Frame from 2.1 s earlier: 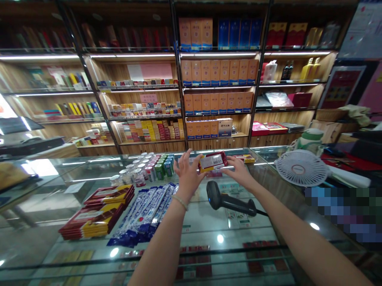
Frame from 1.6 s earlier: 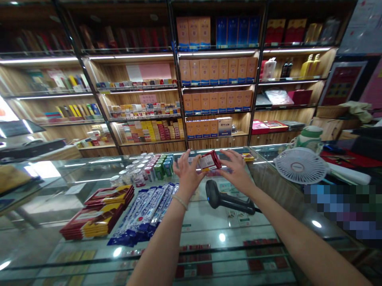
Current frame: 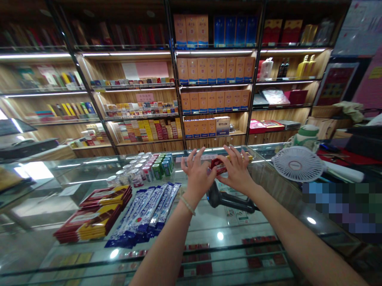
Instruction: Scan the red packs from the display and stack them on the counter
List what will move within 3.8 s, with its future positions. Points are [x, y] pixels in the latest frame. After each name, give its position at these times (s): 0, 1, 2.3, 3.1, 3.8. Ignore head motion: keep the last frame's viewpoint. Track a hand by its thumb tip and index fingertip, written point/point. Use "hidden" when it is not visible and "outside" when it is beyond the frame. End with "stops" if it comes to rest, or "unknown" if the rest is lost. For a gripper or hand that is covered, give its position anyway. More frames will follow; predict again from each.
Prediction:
red and yellow pack: [218, 166] [218, 158] [216, 156] [218, 156] [239, 152]
left hand: [214, 168]/[212, 170] [207, 166]/[202, 160] [204, 165]/[201, 163] [208, 166]/[205, 165] [233, 159]/[227, 157]
right hand: [216, 173]/[217, 158] [228, 165]/[231, 152] [228, 161]/[233, 155] [231, 160]/[232, 154] [253, 156]/[252, 153]

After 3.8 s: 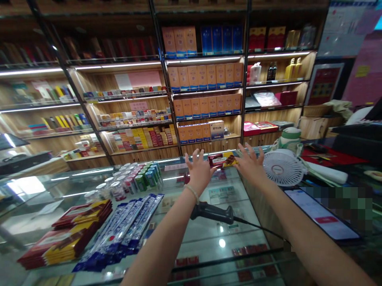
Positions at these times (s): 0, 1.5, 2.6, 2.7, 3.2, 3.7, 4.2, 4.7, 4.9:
red and yellow pack: [222, 160] [234, 174] [233, 168] [233, 168] [233, 167] [233, 167] [232, 167] [229, 174] [229, 174]
left hand: [215, 169]/[210, 166] [228, 183]/[225, 174] [232, 177]/[226, 171] [232, 177]/[226, 171] [232, 177]/[227, 169] [233, 178]/[226, 166] [231, 177]/[226, 165] [223, 171]/[217, 158] [216, 169]/[212, 157]
right hand: [236, 164]/[235, 160] [246, 171]/[245, 172] [239, 173]/[240, 167] [239, 173]/[240, 166] [239, 173]/[240, 165] [239, 173]/[239, 162] [238, 171]/[238, 161] [230, 167]/[228, 156] [228, 166]/[226, 156]

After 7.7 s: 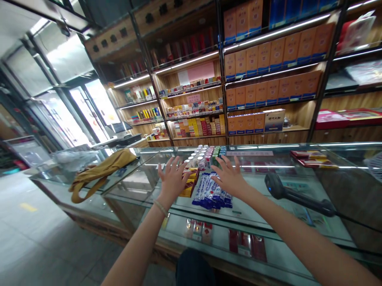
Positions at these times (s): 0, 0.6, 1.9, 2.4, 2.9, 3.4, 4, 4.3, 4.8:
red and yellow pack: [187, 167] [187, 167] [186, 170] [186, 168] [193, 166] [210, 161] [237, 157] [248, 156] [260, 151]
left hand: [188, 172]/[187, 164] [178, 177]/[179, 165] [178, 180]/[179, 167] [177, 178]/[176, 163] [184, 175]/[182, 161] [201, 170]/[197, 154] [226, 167]/[223, 151] [237, 164]/[233, 149] [248, 160]/[246, 143]

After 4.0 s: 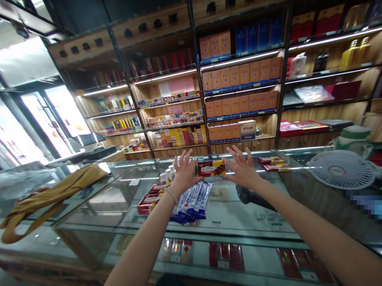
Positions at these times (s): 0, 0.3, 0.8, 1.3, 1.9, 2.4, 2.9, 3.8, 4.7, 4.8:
red and yellow pack: [211, 168] [221, 167] [232, 162] [237, 161] [239, 163] [239, 164] [240, 167] [251, 172] [244, 164] [244, 164]
left hand: [202, 179]/[198, 163] [212, 175]/[208, 161] [222, 170]/[219, 155] [228, 169]/[225, 154] [229, 171]/[225, 155] [236, 172]/[230, 154] [240, 172]/[236, 158] [249, 177]/[247, 161] [246, 173]/[227, 151] [245, 174]/[227, 151]
right hand: [225, 174]/[223, 160] [235, 173]/[234, 158] [246, 167]/[244, 154] [251, 166]/[249, 153] [252, 170]/[250, 156] [248, 171]/[248, 157] [245, 174]/[244, 159] [247, 175]/[242, 160] [249, 171]/[251, 158] [249, 170]/[251, 158]

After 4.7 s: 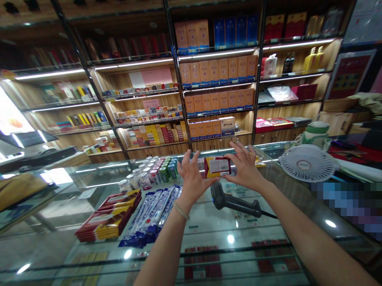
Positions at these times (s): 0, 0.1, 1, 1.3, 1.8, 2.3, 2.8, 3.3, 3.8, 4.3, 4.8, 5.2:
red and yellow pack: [218, 167] [217, 167] [216, 167] [214, 167] [212, 166] [211, 167] [212, 167] [210, 166] stops
left hand: [220, 178]/[199, 153] [219, 178]/[198, 152] [213, 179]/[208, 160] [211, 178]/[205, 161] [209, 177]/[203, 160] [209, 178]/[203, 160] [209, 178]/[203, 160] [206, 177]/[201, 160] stops
right hand: [223, 174]/[225, 159] [224, 173]/[225, 159] [223, 175]/[224, 159] [220, 174]/[220, 159] [220, 176]/[220, 155] [223, 204]/[223, 177] [225, 206]/[226, 191] [230, 206]/[227, 196] [235, 203]/[234, 193] [234, 202]/[233, 189] [230, 204]/[230, 195] [222, 209]/[225, 196]

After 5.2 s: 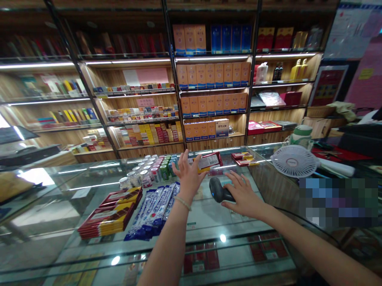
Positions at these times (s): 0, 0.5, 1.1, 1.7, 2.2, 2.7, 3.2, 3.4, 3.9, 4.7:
red and yellow pack: [209, 162] [209, 162] [215, 165] [215, 165] [216, 168] [217, 165] [216, 164] stops
left hand: [206, 172]/[200, 156] [207, 173]/[201, 157] [210, 174]/[205, 156] [218, 170]/[215, 165] [217, 169]/[215, 172] [209, 163]/[209, 168] [206, 163]/[205, 166] [211, 167]/[200, 152] [208, 172]/[205, 156] [209, 172]/[203, 159]
right hand: [222, 202]/[224, 191] [222, 168]/[220, 152] [223, 169]/[224, 155] [219, 172]/[222, 157] [216, 174]/[215, 163] [221, 171]/[222, 156] [226, 169]/[227, 156] [227, 169]/[228, 156] [227, 169]/[227, 156] [227, 165]/[229, 157]

